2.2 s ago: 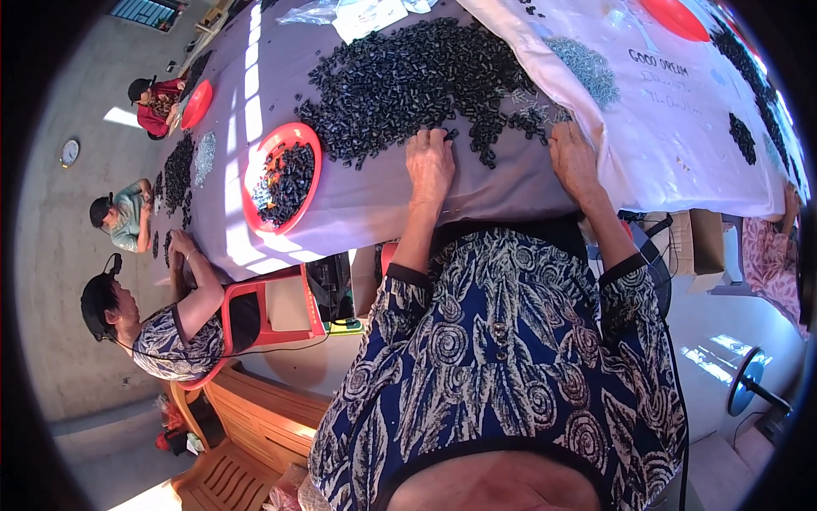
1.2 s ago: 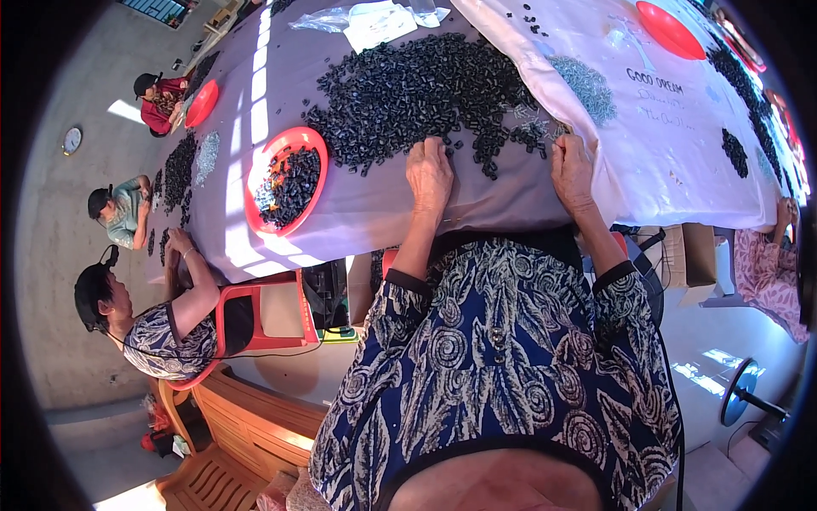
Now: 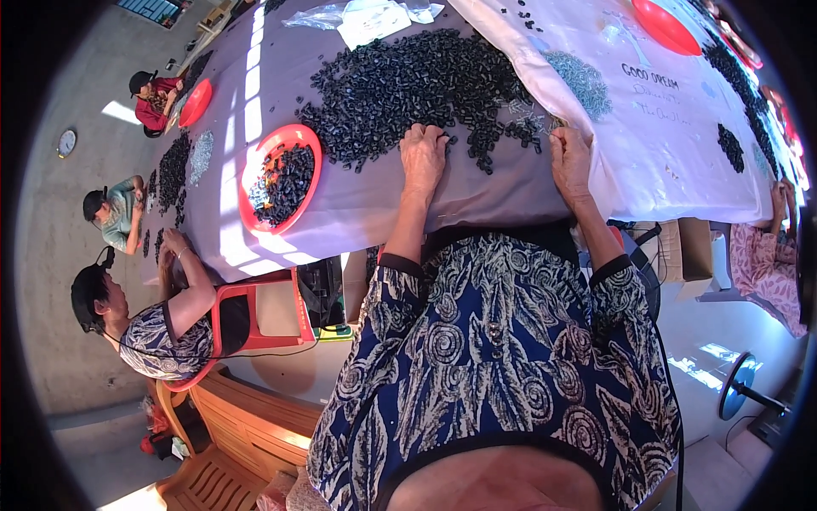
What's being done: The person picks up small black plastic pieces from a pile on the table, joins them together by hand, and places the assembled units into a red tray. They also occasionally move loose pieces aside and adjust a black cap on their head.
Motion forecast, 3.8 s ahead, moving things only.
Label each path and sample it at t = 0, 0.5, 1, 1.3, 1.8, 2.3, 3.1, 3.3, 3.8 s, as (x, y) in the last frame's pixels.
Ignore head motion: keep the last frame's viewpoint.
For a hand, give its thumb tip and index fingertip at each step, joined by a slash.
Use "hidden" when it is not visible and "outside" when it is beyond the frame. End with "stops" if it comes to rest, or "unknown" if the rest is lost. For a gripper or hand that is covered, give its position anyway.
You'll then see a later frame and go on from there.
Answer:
black plastic housing: (443, 137) (450, 140) (507, 170) (506, 169) (501, 170) (500, 172) (508, 180) (506, 178) hidden
left hand: (443, 139)/(439, 135) (441, 140)/(444, 140) (503, 175)/(505, 166) (501, 174)/(502, 166) (505, 177)/(499, 170) (509, 179)/(501, 172) (512, 188)/(511, 182) (510, 183)/(510, 179) (499, 174)/(500, 173)
right hand: (554, 139)/(557, 137) (534, 140)/(536, 143) (519, 156)/(513, 161) (518, 164)/(516, 167) (513, 170)/(512, 170) (519, 166)/(518, 166) (515, 175)/(516, 173) (514, 175)/(513, 171) (512, 181)/(504, 168)

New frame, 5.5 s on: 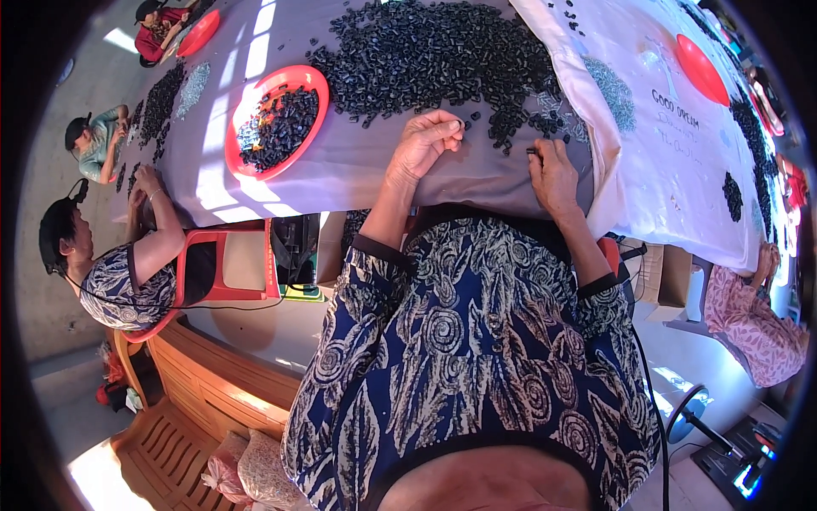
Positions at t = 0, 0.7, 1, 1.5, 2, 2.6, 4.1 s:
black plastic housing: (461, 125) (465, 125) (466, 127) (471, 130) (507, 164) (510, 169) hidden
small black plastic insert: (531, 152) (528, 155) (527, 156) (525, 158) (517, 163) (515, 169) hidden
left hand: (454, 124)/(458, 123) (458, 126)/(464, 124) (460, 128)/(465, 123) (468, 134)/(470, 129) (504, 166)/(506, 162) (505, 172)/(507, 168) (507, 176)/(505, 178)
right hand: (533, 155)/(535, 144) (516, 164)/(522, 159) (524, 165)/(524, 159) (525, 159)/(524, 154) (521, 166)/(518, 160) (521, 172)/(516, 169) (506, 185)/(518, 175)

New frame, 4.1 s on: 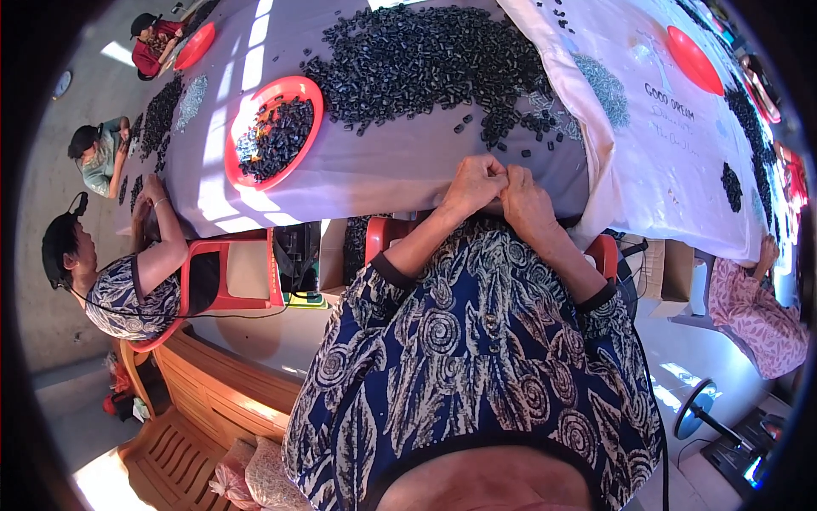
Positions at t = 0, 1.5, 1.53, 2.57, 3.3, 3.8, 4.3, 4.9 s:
black plastic housing: hidden hidden hidden hidden hidden hidden (499, 150) (512, 171)
left hand: (502, 177)/(500, 179) (500, 172)/(505, 157) (500, 172)/(505, 157) (301, 138)/(289, 132) (328, 128)/(321, 123) (457, 129)/(452, 122) (496, 156)/(494, 148) (511, 175)/(509, 169)
right hand: (502, 186)/(513, 176) (565, 149)/(567, 144) (566, 149)/(567, 144) (582, 163)/(586, 160) (576, 162)/(578, 154) (567, 162)/(573, 152) (545, 155)/(546, 151) (526, 162)/(527, 162)

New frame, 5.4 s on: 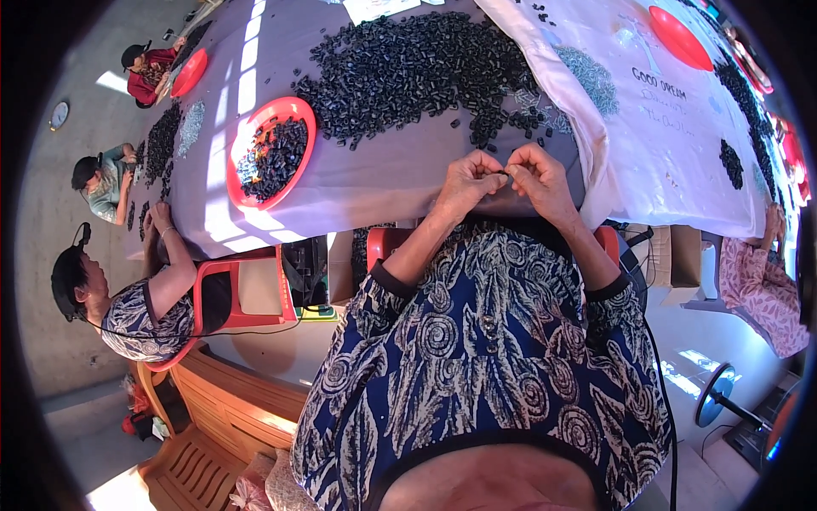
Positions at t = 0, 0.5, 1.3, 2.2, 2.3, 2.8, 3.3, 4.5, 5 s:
black plastic housing: (502, 174) (506, 180) (507, 188) hidden hidden hidden hidden (508, 201) (507, 202)
left hand: (504, 179)/(500, 171) (508, 185)/(508, 181) (500, 187)/(503, 182) (505, 194)/(506, 191) (506, 194)/(506, 192) (507, 194)/(507, 192) (501, 200)/(502, 200) stops
right hand: (512, 168)/(513, 166) (511, 175)/(510, 174) (508, 179)/(507, 178) (496, 154)/(493, 141) (495, 155)/(491, 141) (510, 151)/(504, 141) (507, 179)/(505, 169) (518, 154)/(515, 143) (527, 132)/(530, 131)

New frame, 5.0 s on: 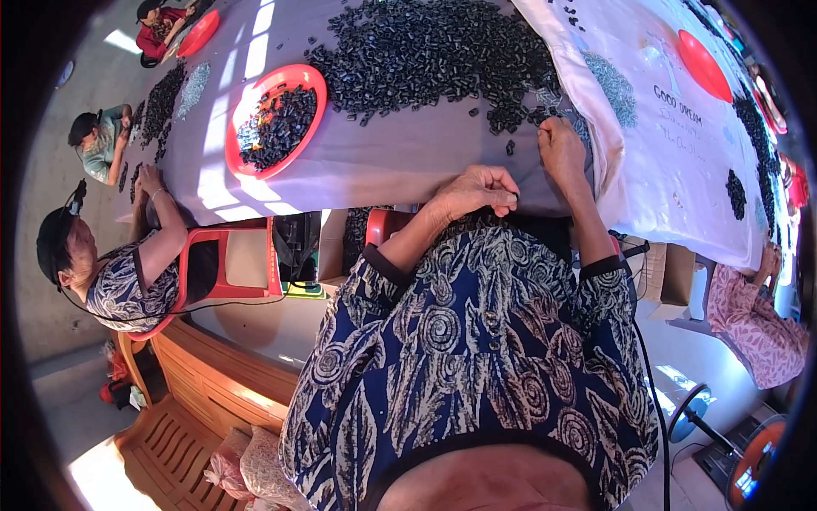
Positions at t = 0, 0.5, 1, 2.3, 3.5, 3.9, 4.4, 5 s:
black plastic housing: (516, 198) (508, 171) (509, 170) (506, 181) hidden (508, 180) hidden hidden
small black plastic insert: hidden (525, 149) (515, 166) (511, 179) hidden hidden hidden hidden
left hand: (514, 197)/(515, 196) (503, 172)/(507, 170) (506, 174)/(507, 170) (506, 182)/(503, 182) (502, 178)/(501, 178) (506, 181)/(505, 181) (422, 123)/(416, 126) (285, 133)/(275, 131)
right hand: (542, 131)/(545, 130) (530, 148)/(522, 147) (519, 168)/(514, 167) (516, 180)/(518, 182) (502, 187)/(510, 181) (556, 142)/(558, 136) (548, 136)/(552, 125) (549, 135)/(555, 128)

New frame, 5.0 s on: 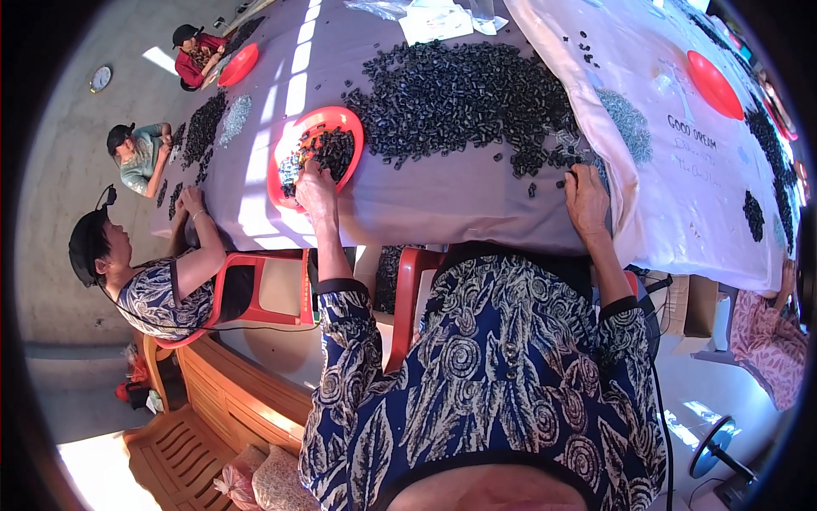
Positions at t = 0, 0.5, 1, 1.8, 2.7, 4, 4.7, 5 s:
left hand: (325, 171)/(315, 168) (520, 199)/(515, 194) (535, 201)/(533, 197) (526, 211)/(530, 202) (533, 199)/(530, 194) (539, 208)/(537, 203) (531, 223)/(532, 223) (540, 255)/(542, 255)
right hand: (570, 175)/(575, 169) (578, 176)/(580, 167) (596, 168)/(595, 161) (580, 172)/(584, 169) (544, 189)/(540, 188) (545, 200)/(541, 197) (553, 191)/(544, 182) (554, 183)/(540, 168)

